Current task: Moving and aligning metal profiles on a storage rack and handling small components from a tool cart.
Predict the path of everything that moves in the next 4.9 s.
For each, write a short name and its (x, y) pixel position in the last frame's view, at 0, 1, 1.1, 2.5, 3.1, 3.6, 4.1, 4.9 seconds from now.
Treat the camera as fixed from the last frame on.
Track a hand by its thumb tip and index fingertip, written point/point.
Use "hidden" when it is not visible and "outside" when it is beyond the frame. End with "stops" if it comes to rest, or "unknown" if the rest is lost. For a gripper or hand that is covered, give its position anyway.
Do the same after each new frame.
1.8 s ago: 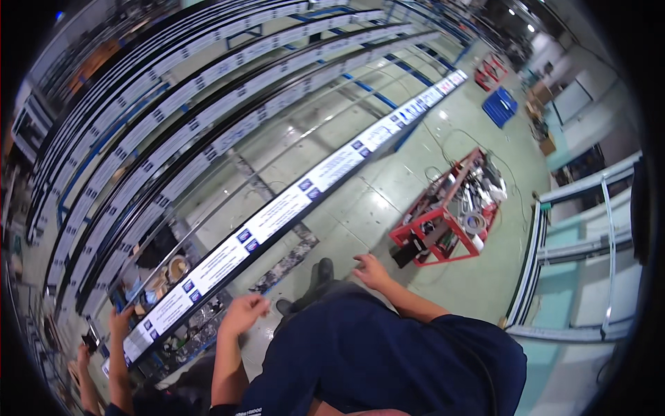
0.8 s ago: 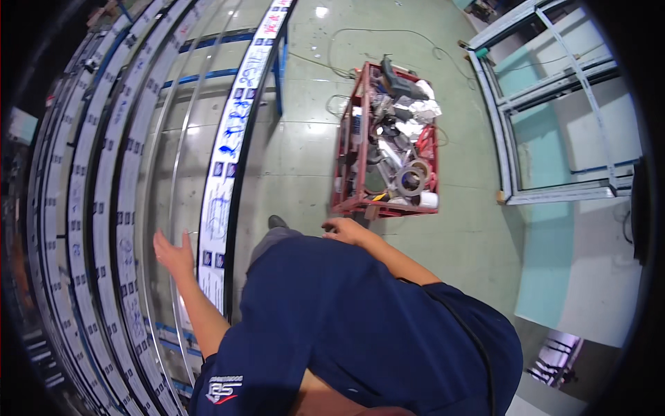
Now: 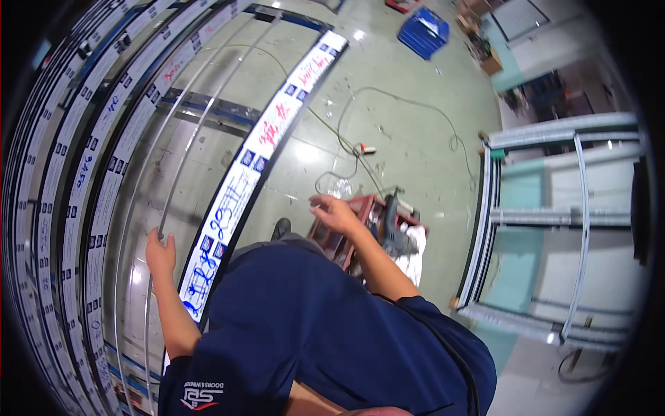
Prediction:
long silver twin-rail metal frame with black end pieces: (146, 239) (157, 259) (161, 261) (226, 266) (217, 277) (192, 285) (189, 290) (190, 292)
left hand: (170, 235)/(157, 228) (210, 151)/(207, 163) (210, 152)/(207, 164) (275, 188)/(267, 190) (276, 182)/(269, 186) (272, 172)/(264, 176) stops
right hand: (312, 210)/(312, 201) (286, 23)/(294, 18) (285, 25)/(292, 20) (337, 42)/(336, 37) (330, 48)/(330, 42) (329, 47)/(326, 42) stops

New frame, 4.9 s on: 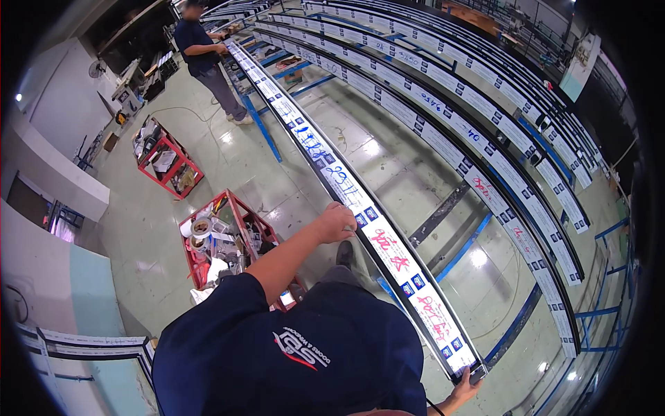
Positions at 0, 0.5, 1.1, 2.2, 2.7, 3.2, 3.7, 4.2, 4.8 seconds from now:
long silver twin-rail metal frame with black end pieces: (320, 156) (321, 155) (327, 150) (324, 159) (346, 194) (365, 210) (362, 210) (362, 209) (396, 240)
left hand: (352, 236)/(351, 232) (355, 237)/(354, 232) (351, 228)/(350, 222) (352, 246)/(365, 221) (346, 244)/(363, 214) (350, 239)/(365, 212) (349, 242)/(365, 213) (402, 284)/(423, 262) (471, 358)/(496, 349)
right hand: (469, 368)/(476, 367) (470, 372)/(479, 370) (479, 370)/(487, 368) (468, 375)/(479, 372) (469, 367)/(470, 367) (474, 362)/(471, 366) (470, 363)/(470, 367) (469, 371)/(475, 388) (455, 361)/(445, 363)

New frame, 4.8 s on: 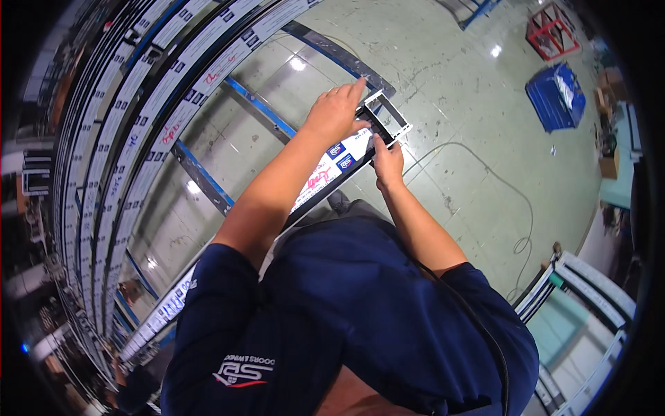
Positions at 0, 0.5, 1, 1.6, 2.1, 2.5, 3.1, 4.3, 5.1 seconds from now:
long silver twin-rail metal frame with black end pieces: (223, 244) (287, 215) (292, 212) (215, 264) (209, 268) (212, 265) (212, 266) (145, 297) (145, 297)
left hand: (367, 124)/(357, 89) (373, 125)/(356, 111) (374, 128)/(357, 112) (380, 137)/(360, 107) (331, 214)/(304, 165) (317, 213)/(279, 169) (318, 208)/(280, 171) (281, 318)/(267, 332) (302, 326)/(298, 338)
right hand: (376, 136)/(381, 143) (380, 135)/(386, 145) (399, 123)/(386, 133) (401, 121)/(382, 131) (398, 121)/(378, 135) (398, 121)/(379, 136) (400, 123)/(376, 133) (238, 194)/(229, 184) (190, 255)/(179, 240)

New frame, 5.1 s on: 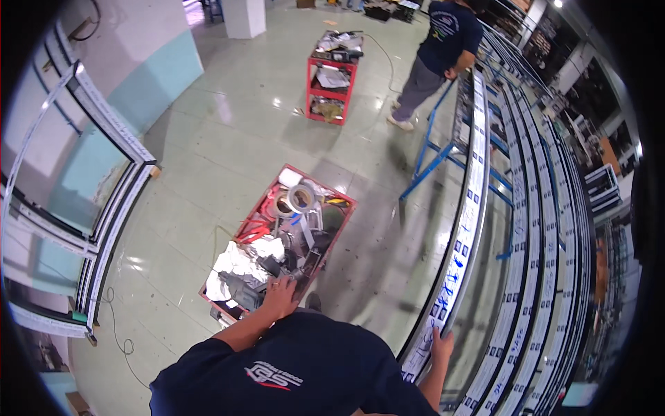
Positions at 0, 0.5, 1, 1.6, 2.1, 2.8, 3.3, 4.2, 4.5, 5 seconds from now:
long silver twin-rail metal frame with black end pieces: (473, 198) (473, 198) (473, 198) (473, 198) (481, 170) (487, 120) (494, 102) (493, 64) stops
left hand: (297, 302)/(294, 282) (300, 291)/(296, 283) (327, 244)/(325, 245) (350, 172)/(345, 170) (337, 176)/(333, 178) (382, 106)/(378, 107) (380, 99)/(375, 100) (409, 85)/(404, 86) (400, 89)/(395, 91) (398, 90)/(392, 92)
right hand: (435, 329)/(449, 330) (457, 285)/(473, 290) (477, 218)/(483, 227) (474, 185)/(479, 195) (480, 152)/(490, 156) (481, 115)/(493, 119) (493, 104)/(501, 111) (471, 94)/(478, 94) stops

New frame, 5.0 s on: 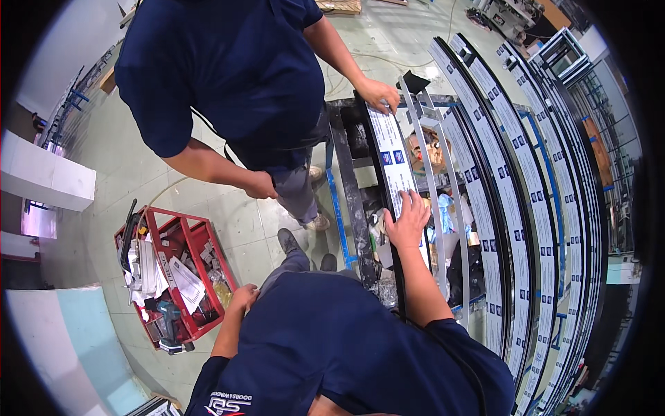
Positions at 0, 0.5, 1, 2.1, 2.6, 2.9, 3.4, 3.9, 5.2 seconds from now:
left hand: (259, 291)/(255, 288) (258, 293)/(257, 293) (258, 291)/(256, 288) (227, 285)/(227, 286) (306, 324)/(311, 328) (329, 307)/(334, 307) (292, 402)/(297, 401) (282, 388)/(289, 386) outside
right hand: (388, 212)/(405, 193) (387, 212)/(404, 193) (388, 212)/(405, 193) (297, 221)/(297, 215) (243, 208)/(248, 201) (213, 283)/(215, 280) (217, 377)/(216, 373) (192, 372)/(191, 367) outside

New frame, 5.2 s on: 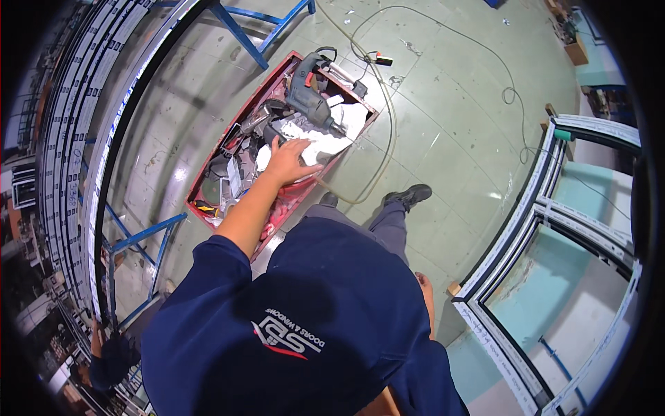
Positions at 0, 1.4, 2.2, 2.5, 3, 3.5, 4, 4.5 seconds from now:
left hand: (313, 163)/(310, 141) (387, 16)/(369, 1) outside outside outside outside outside outside
right hand: (413, 273)/(414, 272) (504, 86)/(504, 92) outside/(495, 4) outside outside outside outside unknown

